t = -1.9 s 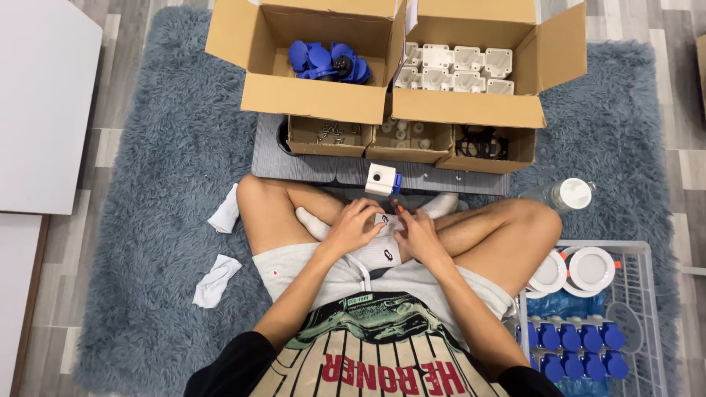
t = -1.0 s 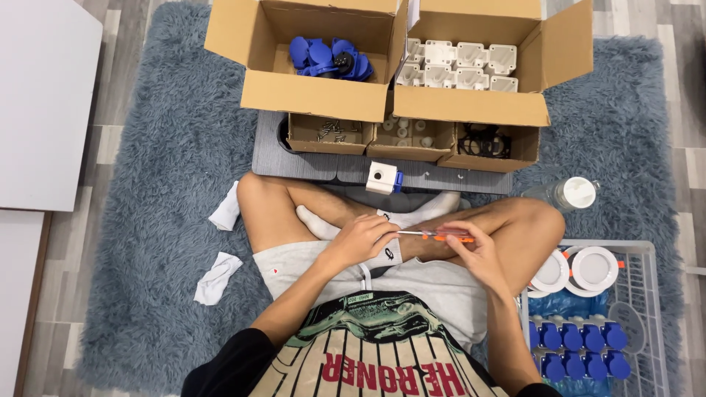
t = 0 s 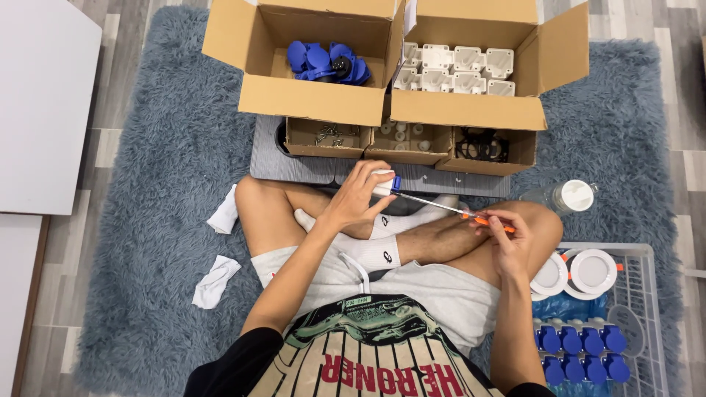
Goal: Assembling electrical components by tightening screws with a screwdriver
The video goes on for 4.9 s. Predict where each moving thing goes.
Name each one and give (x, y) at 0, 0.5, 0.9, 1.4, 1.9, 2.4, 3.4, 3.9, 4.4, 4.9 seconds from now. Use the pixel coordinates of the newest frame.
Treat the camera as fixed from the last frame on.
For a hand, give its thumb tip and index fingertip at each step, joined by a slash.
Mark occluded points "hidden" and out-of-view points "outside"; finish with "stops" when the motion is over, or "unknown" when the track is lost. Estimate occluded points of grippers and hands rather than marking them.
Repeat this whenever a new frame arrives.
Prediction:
right hand: (494, 218)/(491, 210) (496, 216)/(492, 209) (493, 215)/(488, 210) (478, 222)/(483, 207) (486, 211)/(483, 206) (484, 208)/(479, 207) (482, 218)/(485, 207) (486, 212)/(484, 206) stops

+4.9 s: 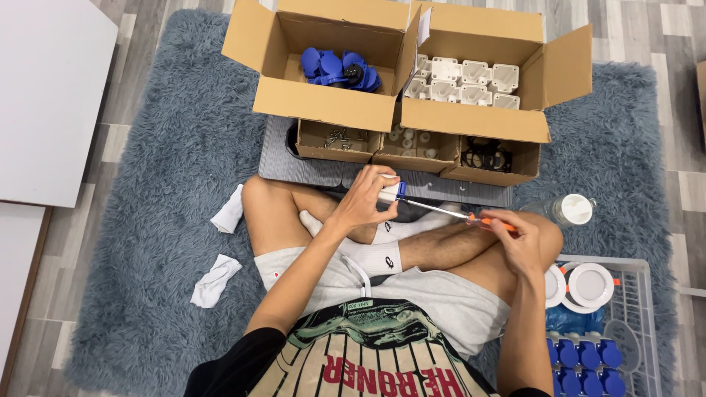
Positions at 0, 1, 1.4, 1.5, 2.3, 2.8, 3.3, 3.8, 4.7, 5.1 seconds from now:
left hand: (396, 202)/(397, 181) (399, 201)/(397, 179) (405, 203)/(411, 194) (405, 204)/(411, 196) (359, 153)/(364, 144) (350, 144)/(350, 141) (343, 142)/(345, 142) (329, 134)/(330, 133) (388, 206)/(399, 184) (385, 206)/(396, 193)

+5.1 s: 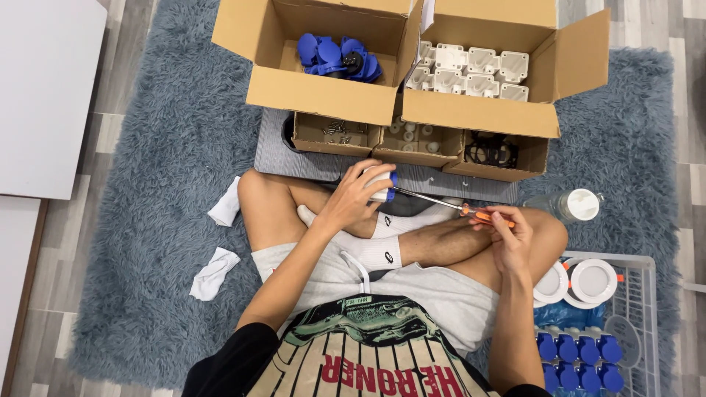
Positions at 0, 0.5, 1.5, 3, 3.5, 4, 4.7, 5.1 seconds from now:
right hand: (498, 214)/(491, 206) (494, 215)/(487, 209) (483, 217)/(478, 210) (480, 208)/(469, 212) (480, 209)/(471, 212) (474, 212)/(470, 212) (481, 212)/(475, 211) (477, 210)/(469, 209)

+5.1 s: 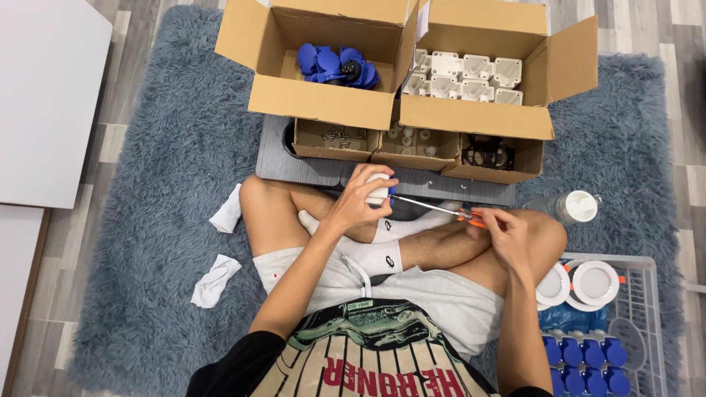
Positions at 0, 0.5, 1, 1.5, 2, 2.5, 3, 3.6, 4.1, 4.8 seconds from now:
left hand: (388, 201)/(397, 184) (388, 201)/(397, 184) (387, 201)/(397, 184) (387, 200)/(395, 181) (387, 201)/(396, 182) (388, 201)/(396, 182) (388, 200)/(396, 182) (391, 198)/(397, 183) (392, 194)/(400, 191) (342, 149)/(346, 146)
right hand: (476, 213)/(468, 212) (483, 211)/(473, 216) (473, 223)/(478, 209) (474, 224)/(479, 211) (479, 220)/(479, 211) (475, 220)/(476, 211) (482, 213)/(478, 209) (479, 219)/(481, 212) (485, 217)/(485, 211) (487, 216)/(487, 211)

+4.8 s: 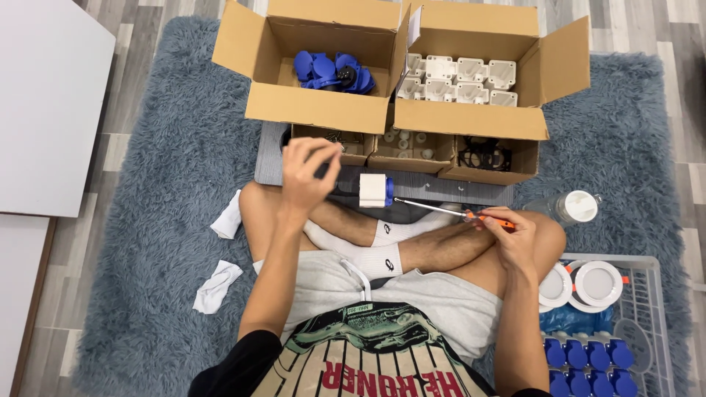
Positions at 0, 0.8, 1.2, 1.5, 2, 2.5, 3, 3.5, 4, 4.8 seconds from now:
left hand: (337, 152)/(340, 149) (340, 375)/(362, 382) (354, 360)/(360, 349) (358, 331)/(364, 329) (386, 198)/(377, 164) (388, 200)/(388, 170) (389, 201)/(394, 187) (390, 198)/(391, 192) (389, 197)/(394, 191) (384, 200)/(392, 193)
right hand: (484, 218)/(484, 212) (485, 222)/(483, 215) (484, 221)/(482, 214) (485, 221)/(484, 213) (487, 217)/(484, 207) (499, 210)/(493, 202) (500, 211)/(493, 206) (498, 213)/(490, 208) (479, 220)/(480, 207) (475, 221)/(481, 208)

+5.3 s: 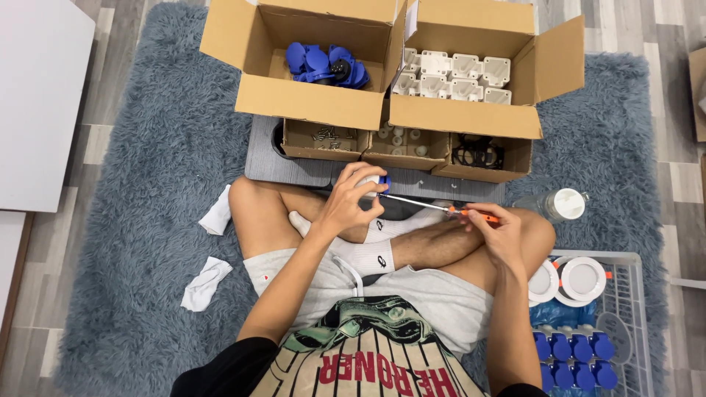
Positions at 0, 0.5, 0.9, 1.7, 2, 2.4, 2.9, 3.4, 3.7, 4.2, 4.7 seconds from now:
orange-handled screwdriver: (445, 208) (445, 209) (448, 210) (452, 215) (420, 233) (412, 217) (407, 215) (404, 212) (421, 220) (448, 209) (446, 211)
left hand: (377, 198)/(384, 191) (377, 199)/(384, 191) (380, 197)/(385, 189) (374, 188)/(379, 186) (348, 165)/(348, 163) (331, 148)/(331, 148) (335, 152)/(334, 152) (377, 198)/(383, 170) (375, 198)/(382, 168) (382, 203)/(382, 185) (379, 196)/(380, 186)
right hand: (468, 212)/(468, 205) (472, 209)/(464, 207) (477, 212)/(473, 207) (481, 216)/(477, 210) (439, 233)/(437, 224) (418, 226)/(414, 216) (415, 227)/(410, 216) (411, 226)/(405, 216) (441, 227)/(436, 219) (493, 216)/(481, 211) (488, 214)/(477, 209)

